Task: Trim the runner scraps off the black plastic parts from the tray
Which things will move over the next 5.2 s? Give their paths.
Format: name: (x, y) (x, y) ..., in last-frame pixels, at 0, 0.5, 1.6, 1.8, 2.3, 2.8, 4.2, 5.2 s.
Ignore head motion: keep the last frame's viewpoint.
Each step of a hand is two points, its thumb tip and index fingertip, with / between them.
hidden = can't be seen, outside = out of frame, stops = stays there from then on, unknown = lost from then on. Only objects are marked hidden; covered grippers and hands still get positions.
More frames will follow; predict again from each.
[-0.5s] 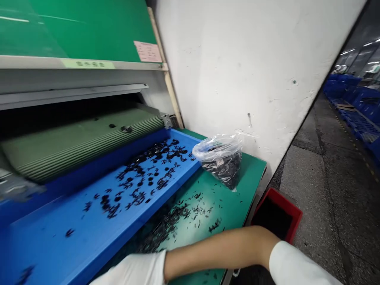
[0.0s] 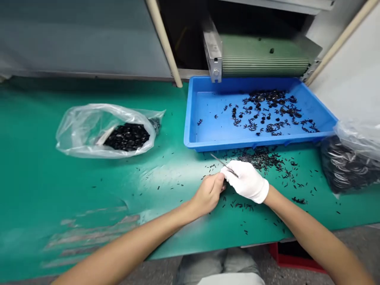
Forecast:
thin metal trimming tool: (224, 165) hidden (265, 138) (266, 138) (263, 141) (228, 160) (263, 139) (278, 145)
handful of black plastic rings: hidden (221, 176) hidden hidden (235, 135) hidden (240, 107) hidden
left hand: (225, 171)/(219, 189) (220, 166)/(225, 180) (262, 98)/(260, 96) (261, 101)/(260, 98) (240, 124)/(230, 137) (227, 175)/(219, 187) (246, 101)/(247, 104) (269, 85)/(265, 96)

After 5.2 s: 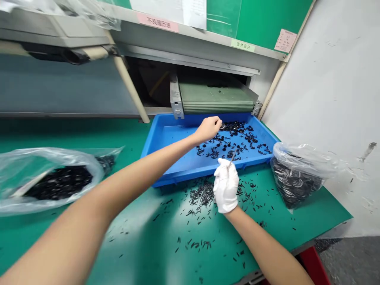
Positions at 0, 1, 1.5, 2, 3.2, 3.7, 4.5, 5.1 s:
thin metal trimming tool: (228, 173) (180, 204) (195, 176) (196, 173) (224, 171) (192, 193) (195, 191) (198, 180)
handful of black plastic rings: hidden (174, 225) (173, 213) (140, 206) hidden (180, 235) (180, 219) (137, 224)
left hand: (219, 123)/(219, 131) (172, 213)/(177, 231) (173, 206)/(176, 221) (150, 195)/(148, 191) (221, 116)/(219, 123) (180, 221)/(177, 234) (185, 219)/(184, 225) (147, 215)/(145, 216)
right hand: (224, 164)/(216, 162) (176, 210)/(182, 221) (189, 185)/(194, 199) (194, 183)/(197, 190) (219, 165)/(215, 160) (185, 222)/(194, 214) (189, 206)/(196, 215) (196, 184)/(193, 187)

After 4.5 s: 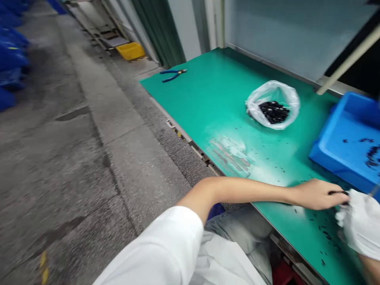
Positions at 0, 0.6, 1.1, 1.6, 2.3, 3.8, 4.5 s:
thin metal trimming tool: (374, 192) (373, 183) outside outside outside (379, 186) outside
handful of black plastic rings: (340, 196) (327, 171) outside hidden hidden (344, 195) (350, 196)
left hand: (348, 201)/(340, 203) (337, 172)/(331, 170) outside outside outside (358, 192)/(338, 196) (358, 191)/(336, 197)
right hand: (347, 194)/(345, 205) (372, 185)/(356, 182) outside outside outside (351, 194)/(355, 198) (363, 182)/(358, 196)

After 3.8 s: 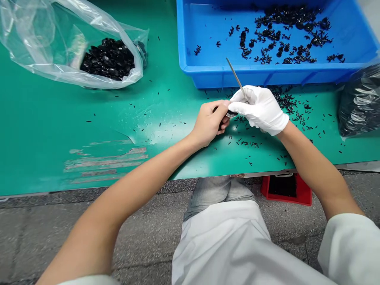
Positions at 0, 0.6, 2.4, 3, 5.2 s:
thin metal trimming tool: (237, 80) (247, 75) hidden (295, 53) hidden
left hand: (232, 100)/(224, 116) (231, 99)/(226, 118) outside (281, 25)/(284, 23) unknown
right hand: (229, 106)/(234, 107) (234, 85)/(239, 102) (258, 70)/(249, 81) (289, 52)/(277, 62) unknown

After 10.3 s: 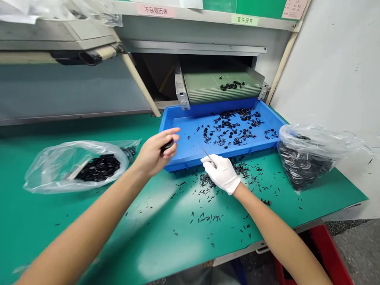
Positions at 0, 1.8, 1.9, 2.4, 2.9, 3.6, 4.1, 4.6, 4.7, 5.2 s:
thin metal trimming tool: (208, 157) (217, 157) (209, 167) (190, 183) (195, 170) (219, 159) (230, 153) (188, 177) (190, 176) (190, 179)
handful of black plastic rings: (167, 146) (172, 134) (175, 164) (184, 194) (193, 201) hidden hidden (174, 202) (175, 200) (189, 200)
left hand: (174, 138)/(179, 133) (171, 143)/(172, 151) (173, 161)/(174, 172) (184, 194)/(183, 208) (192, 199)/(188, 209) (207, 129)/(207, 135) (224, 120)/(223, 124) (185, 190)/(178, 203) (183, 184)/(181, 201) (185, 190)/(190, 205)
right hand: (206, 164)/(201, 165) (211, 160)/(209, 152) (198, 173)/(198, 160) (185, 194)/(194, 198) (192, 178)/(197, 190) (214, 158)/(207, 155) (223, 150)/(219, 146) (181, 198)/(190, 193) (181, 196)/(190, 193) (189, 186)/(193, 196)

